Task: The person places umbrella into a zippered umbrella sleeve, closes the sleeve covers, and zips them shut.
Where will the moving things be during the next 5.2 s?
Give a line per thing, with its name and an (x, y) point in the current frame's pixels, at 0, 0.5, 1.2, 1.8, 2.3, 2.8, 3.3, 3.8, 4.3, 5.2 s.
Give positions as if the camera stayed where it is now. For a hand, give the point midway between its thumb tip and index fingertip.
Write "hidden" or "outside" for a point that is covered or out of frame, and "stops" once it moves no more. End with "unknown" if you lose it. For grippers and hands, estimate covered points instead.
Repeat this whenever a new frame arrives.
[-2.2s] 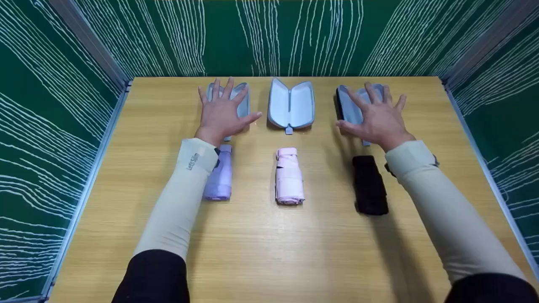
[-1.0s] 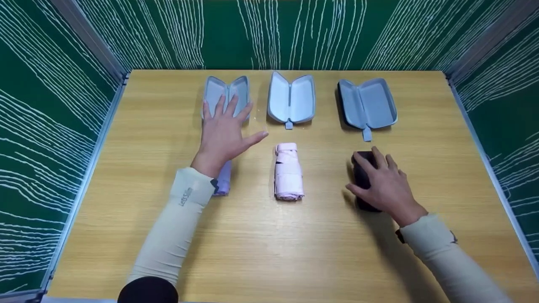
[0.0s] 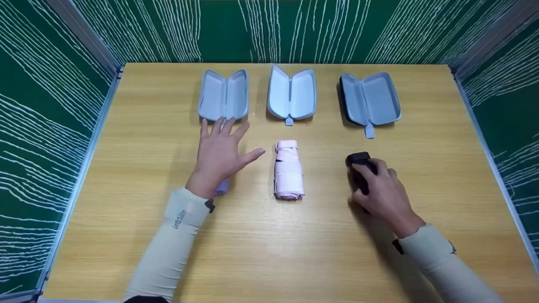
black folded umbrella: (365, 180) (370, 162) (383, 113) (382, 92) (381, 90) (379, 90) (376, 91) (380, 98) (380, 99) hidden
right hand: (368, 176) (370, 160) (384, 111) (383, 90) (381, 89) (382, 89) (380, 90) (384, 93) (387, 78) (369, 99)

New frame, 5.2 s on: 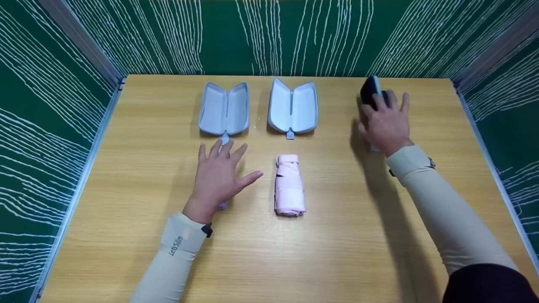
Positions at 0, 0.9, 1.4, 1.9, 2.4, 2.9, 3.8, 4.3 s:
black zippered case with blue lining: (378, 108) (386, 114) (376, 125) (365, 140) (366, 143) (365, 153) (366, 149) (367, 155)
right hand: (371, 114) (388, 114) (376, 133) (372, 148) (369, 151) (372, 157) (377, 152) (375, 159)

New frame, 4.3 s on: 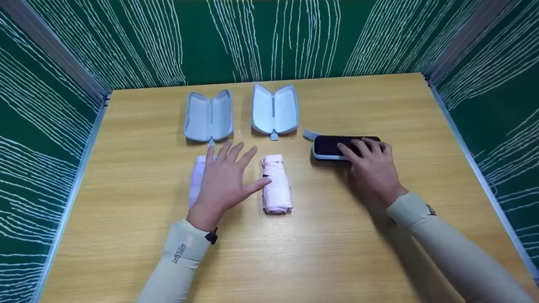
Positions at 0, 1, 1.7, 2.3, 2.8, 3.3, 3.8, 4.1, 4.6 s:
black zippered case with blue lining: (346, 149) (294, 145) (285, 148) (281, 155) (279, 156) (283, 154) (282, 149) stops
left hand: (273, 162) (290, 142) (275, 143) (273, 147) (272, 148) (278, 149) stops
right hand: (355, 152) (308, 153) (342, 135) (327, 162) (328, 165) (336, 160) (338, 159) (333, 161) (329, 162)

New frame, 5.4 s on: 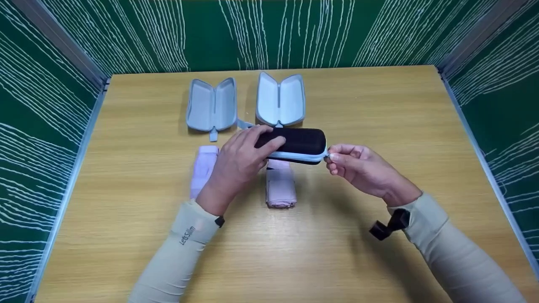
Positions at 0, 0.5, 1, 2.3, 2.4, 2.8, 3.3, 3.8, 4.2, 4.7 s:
black zippered case with blue lining: (288, 146) (289, 153) (287, 157) (285, 147) (284, 146) (293, 141) (295, 143) (300, 144) (302, 143) (298, 150)
left hand: (288, 145) (288, 150) (295, 159) (296, 147) (294, 145) (289, 146) (296, 147) (306, 148) (311, 149) (311, 153)
right hand: (342, 157) (343, 165) (342, 165) (328, 159) (330, 157) (341, 147) (341, 144) (333, 150) (324, 158) (339, 153)

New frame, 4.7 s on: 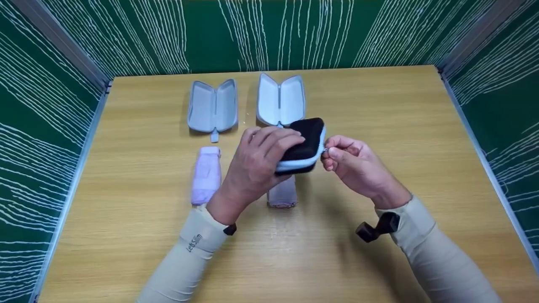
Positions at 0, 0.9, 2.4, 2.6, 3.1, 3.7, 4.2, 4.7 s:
black zippered case with blue lining: (297, 146) (291, 153) (275, 144) stops
left hand: (311, 149) (307, 154) (293, 139) (299, 140) (305, 160) stops
right hand: (338, 150) (336, 154) (324, 160) (334, 153) (343, 148) (341, 151) (334, 156) (327, 161)

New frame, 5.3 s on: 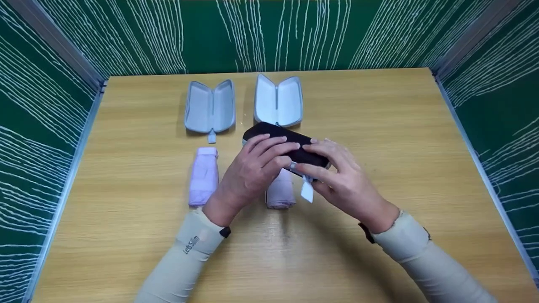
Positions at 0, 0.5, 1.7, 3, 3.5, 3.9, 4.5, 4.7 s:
black zippered case with blue lining: (286, 149) (303, 146) (359, 111) stops
pink folded umbrella: (280, 180) (280, 180) (280, 180) (280, 180) (278, 178) (283, 175) (290, 152) (293, 128)
left hand: (298, 158) (294, 148) (278, 149) (264, 150) (264, 149) (266, 150) (260, 150) (259, 149)
right hand: (313, 169) (323, 162) (364, 124) (278, 172) (275, 181) (283, 177) (290, 156) (293, 135)

